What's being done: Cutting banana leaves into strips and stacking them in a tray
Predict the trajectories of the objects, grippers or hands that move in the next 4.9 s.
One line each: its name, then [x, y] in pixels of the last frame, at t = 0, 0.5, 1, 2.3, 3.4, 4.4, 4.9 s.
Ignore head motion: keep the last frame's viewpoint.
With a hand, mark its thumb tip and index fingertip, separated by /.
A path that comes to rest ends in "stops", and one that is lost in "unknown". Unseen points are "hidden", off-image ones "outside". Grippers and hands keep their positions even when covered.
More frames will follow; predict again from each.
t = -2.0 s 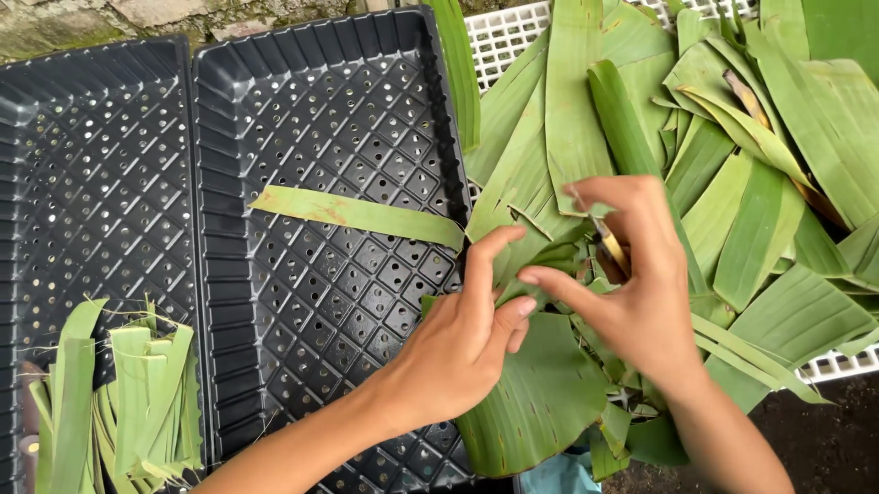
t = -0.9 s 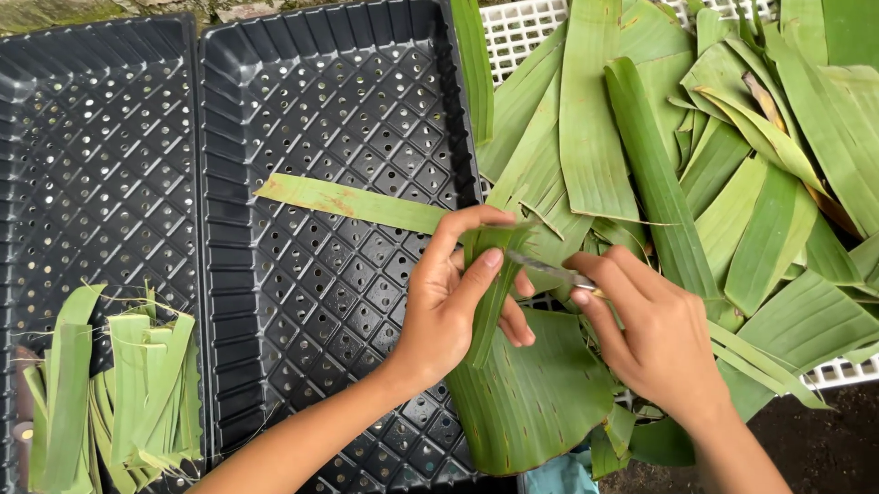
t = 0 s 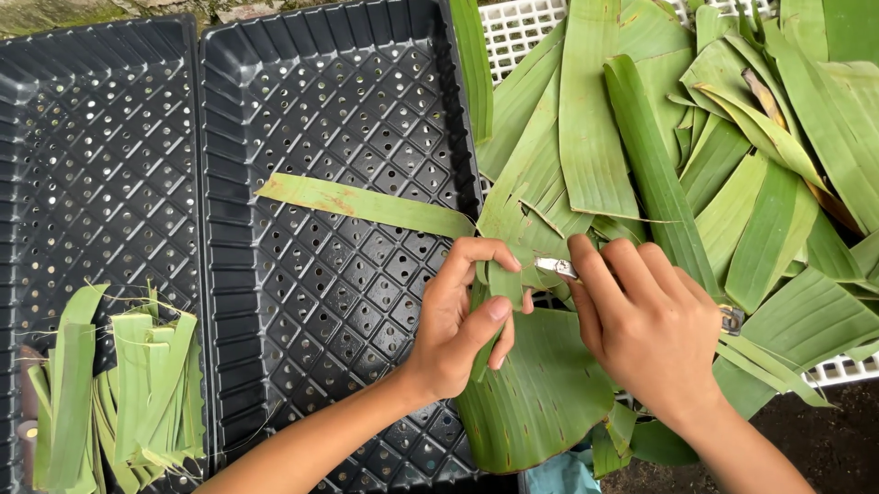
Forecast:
knife with yellow handle: [571, 270] [565, 273] [571, 268] [615, 251] [585, 289] [606, 249] [599, 277]
folded bundle of banana leaf strips: [494, 305] [484, 294] [488, 294] [526, 275] [505, 289] [525, 297] [519, 310]
left hand: [508, 299]/[511, 275] [513, 277]/[509, 270] [515, 278]/[518, 276] [559, 291]/[544, 205] [509, 260]/[538, 248] [523, 316]/[528, 300] [528, 319]/[531, 298]
right hand: [580, 259]/[581, 251] [571, 267]/[570, 251] [575, 259]/[577, 246] [555, 268]/[558, 267] [580, 294]/[577, 292] [572, 279]/[553, 270] [544, 289]/[552, 293]

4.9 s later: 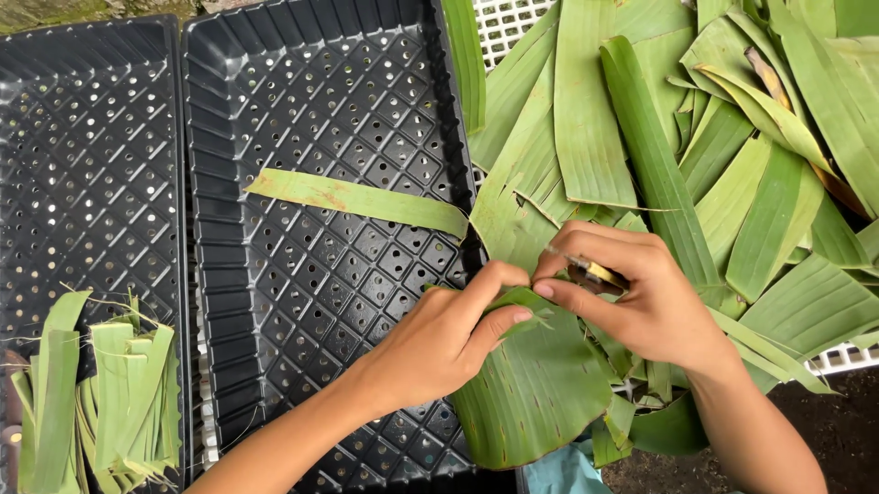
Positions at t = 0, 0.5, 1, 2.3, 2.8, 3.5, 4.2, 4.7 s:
knife with yellow handle: [593, 270] [646, 289] [648, 287] [670, 260] [575, 299] [762, 245] [388, 297] [136, 316]
folded bundle of banana leaf strips: [511, 305] [511, 326] [508, 328] [444, 309] [457, 310] [418, 332] [186, 377] [95, 391]
left hand: [521, 314]/[524, 292] [534, 303]/[534, 309] [528, 307]/[533, 315] [462, 288]/[476, 294] [482, 307]/[489, 309] [424, 306]/[435, 316] [155, 375]/[168, 388] [45, 388]/[51, 361]
right hand: [536, 284]/[545, 287] [553, 286]/[552, 292] [549, 294]/[555, 303] [602, 249]/[603, 262] [517, 306]/[510, 293] [688, 226]/[695, 257] [358, 300]/[376, 306] [127, 349]/[147, 346]

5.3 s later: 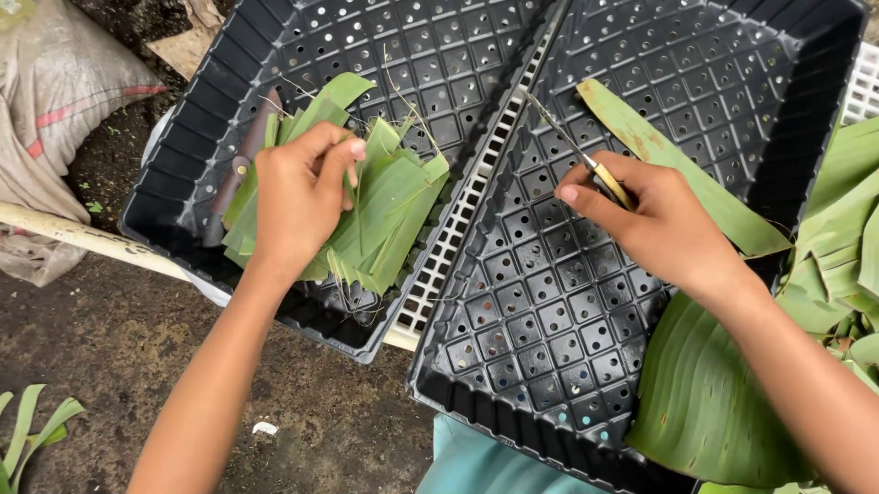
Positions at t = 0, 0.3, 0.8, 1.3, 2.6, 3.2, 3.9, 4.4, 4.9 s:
knife with yellow handle: [597, 170] [520, 168] [488, 137] [590, 170] outside [859, 325] outside [745, 237] [707, 206]
thin banana leaf sliver: hidden [416, 224] [272, 193] [403, 196] hidden hidden hidden hidden hidden
left hand: [360, 142]/[362, 171] [391, 165]/[403, 188] [214, 161]/[252, 155] [362, 165]/[375, 161] outside/[871, 150] [517, 244]/[518, 238] [480, 243]/[511, 226] [486, 245]/[512, 228] [501, 249]/[515, 234]
right hand: [562, 191]/[563, 204] [477, 201]/[467, 192] [437, 171]/[461, 191] [547, 200]/[548, 212] outside [850, 348]/[861, 330] [865, 317]/[873, 309] [738, 288]/[719, 251] [738, 289]/[719, 234]

